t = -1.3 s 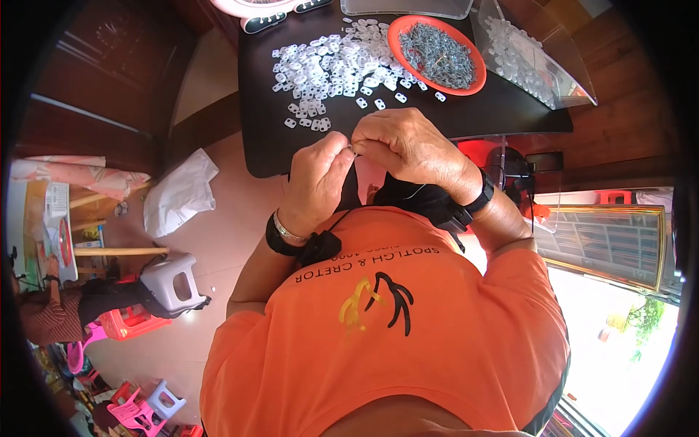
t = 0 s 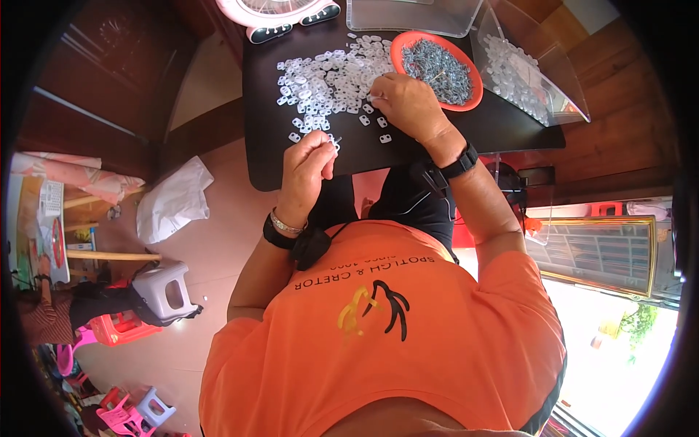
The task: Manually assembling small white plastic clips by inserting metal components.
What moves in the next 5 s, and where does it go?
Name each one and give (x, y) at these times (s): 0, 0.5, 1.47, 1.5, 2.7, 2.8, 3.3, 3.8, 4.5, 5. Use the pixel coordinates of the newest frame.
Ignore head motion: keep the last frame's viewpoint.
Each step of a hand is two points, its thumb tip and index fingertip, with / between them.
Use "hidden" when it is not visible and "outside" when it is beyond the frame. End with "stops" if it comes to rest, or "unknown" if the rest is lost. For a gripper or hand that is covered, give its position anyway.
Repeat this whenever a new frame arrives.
white plastic clip half: (371, 97) (368, 114) (336, 150) (336, 151) (340, 140) (340, 141) (338, 148) (344, 152) (345, 155) (402, 101)
white plastic clip base: (334, 143) (332, 142) (335, 157) (335, 157) (337, 153) (337, 154) (337, 154) (344, 156) (345, 157) (402, 102)
left hand: (330, 143)/(332, 158) (328, 142)/(331, 157) (324, 150)/(334, 161) (323, 150)/(334, 161) (334, 154)/(334, 165) (334, 154)/(334, 165) (332, 153)/(339, 163) (335, 147)/(346, 159) (330, 146)/(346, 157) (332, 148)/(346, 162)
right hand: (376, 100)/(379, 96) (373, 116)/(368, 110) (346, 156)/(338, 143) (346, 155)/(339, 143) (351, 141)/(348, 135) (350, 142)/(347, 137) (344, 160)/(342, 148) (344, 168)/(345, 146) (345, 162)/(342, 146) (342, 165)/(339, 150)

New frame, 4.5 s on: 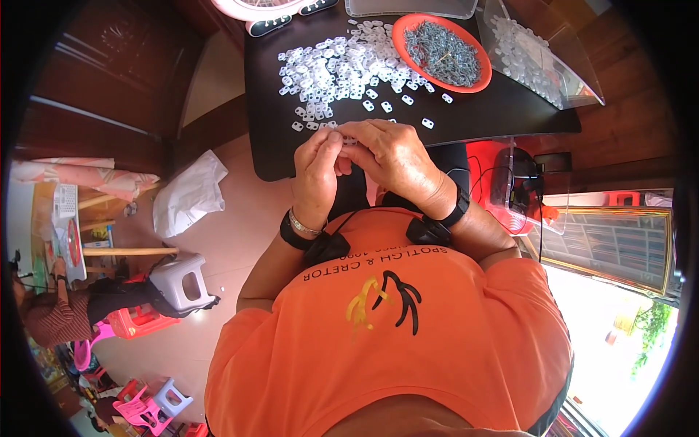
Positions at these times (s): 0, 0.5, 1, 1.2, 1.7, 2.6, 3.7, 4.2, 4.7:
white plastic clip half: (348, 141) (401, 82) (467, 19) outside hidden hidden hidden hidden hidden
white plastic clip base: (348, 143) (401, 83) (467, 19) outside hidden hidden hidden hidden hidden
white two-hole plastic clip piece: (352, 22) (352, 22) (352, 22) (352, 22) (352, 22) (352, 22) (352, 27) (342, 121) (349, 143)
left hand: (333, 133)/(350, 143) (334, 135)/(351, 149) (320, 122)/(334, 134) (318, 122)/(331, 132) (325, 122)/(337, 133) (337, 125)/(344, 136) (339, 127)/(346, 135) (325, 126)/(337, 134) (347, 147)/(350, 160)
right hand: (347, 148)/(344, 132) (345, 152)/(342, 136) (405, 64)/(404, 46) (489, 1)/outside outside (364, 65)/(350, 60) (361, 27)/(359, 29) (354, 118)/(346, 111) (357, 151)/(347, 139)

